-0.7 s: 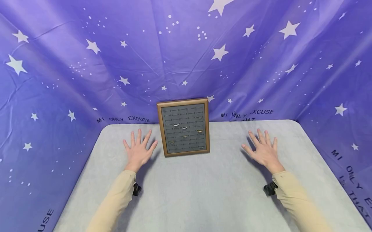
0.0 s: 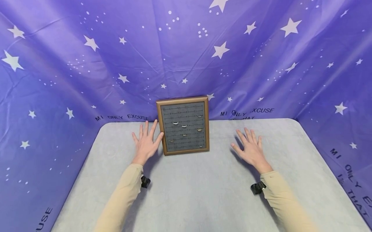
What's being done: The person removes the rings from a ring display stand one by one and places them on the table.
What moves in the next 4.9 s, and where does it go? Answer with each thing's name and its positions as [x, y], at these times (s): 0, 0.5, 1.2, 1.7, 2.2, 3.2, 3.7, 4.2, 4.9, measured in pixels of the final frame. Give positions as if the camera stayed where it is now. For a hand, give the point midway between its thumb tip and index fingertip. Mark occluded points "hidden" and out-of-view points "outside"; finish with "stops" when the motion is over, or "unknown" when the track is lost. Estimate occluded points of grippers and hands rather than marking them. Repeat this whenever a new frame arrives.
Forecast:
thin silver ring: [199, 116] [199, 116] [199, 116] [199, 116] [199, 116] [199, 117] [200, 118] [203, 121] [211, 126]
right hand: [238, 138] [230, 138] [217, 131] [208, 122] [202, 118] [202, 117] [204, 120] [206, 122] [214, 128]

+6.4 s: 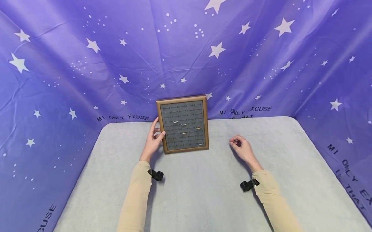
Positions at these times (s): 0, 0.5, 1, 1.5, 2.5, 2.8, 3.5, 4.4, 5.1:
thin silver ring: [229, 140] [235, 143] [238, 144] stops
right hand: [234, 143] [240, 144] [244, 145] [244, 144] [222, 145] [216, 141] [201, 126] [185, 123] [179, 122]

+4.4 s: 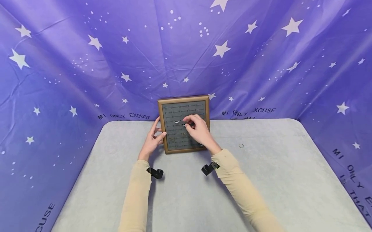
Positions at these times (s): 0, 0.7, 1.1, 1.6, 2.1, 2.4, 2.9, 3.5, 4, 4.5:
sparkly silver ring: [177, 121] [177, 121] [176, 123] [176, 123] [179, 121] [181, 122] [186, 125] [192, 132] [198, 137] [205, 139]
right hand: [187, 123] [181, 122] [178, 124] [179, 125] [182, 123] [183, 124] [189, 127] [196, 134] [202, 139] [209, 141]

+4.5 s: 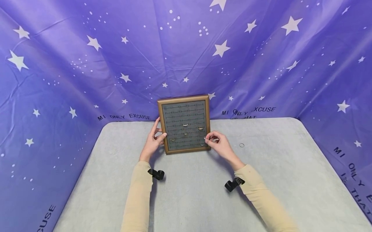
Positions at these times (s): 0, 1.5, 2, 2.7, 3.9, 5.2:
sparkly silver ring: [205, 139] [232, 149] [244, 147] [251, 145] hidden [251, 145]
right hand: [209, 141] [236, 150] [249, 149] [256, 146] [254, 143] [218, 136]

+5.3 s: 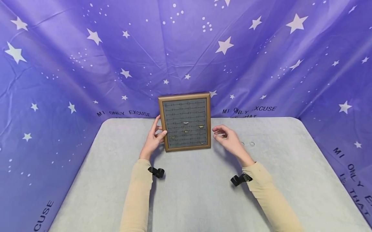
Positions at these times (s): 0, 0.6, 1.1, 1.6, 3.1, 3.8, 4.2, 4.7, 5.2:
wide silver ring: [186, 122] [186, 122] [186, 122] [186, 122] [189, 125] [198, 129] [205, 132] [216, 135] [226, 138]
right hand: [216, 134] [204, 130] [195, 126] [188, 126] [193, 127] [201, 132] [210, 134] [219, 137] [229, 139]

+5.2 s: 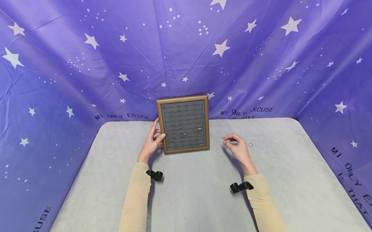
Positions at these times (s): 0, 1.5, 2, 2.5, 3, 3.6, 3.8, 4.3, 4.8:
wide silver ring: [224, 139] [256, 146] [261, 145] stops
right hand: [227, 141] [261, 146] [266, 146] [266, 146] [258, 145] [239, 147] [233, 145] [217, 136] [208, 131]

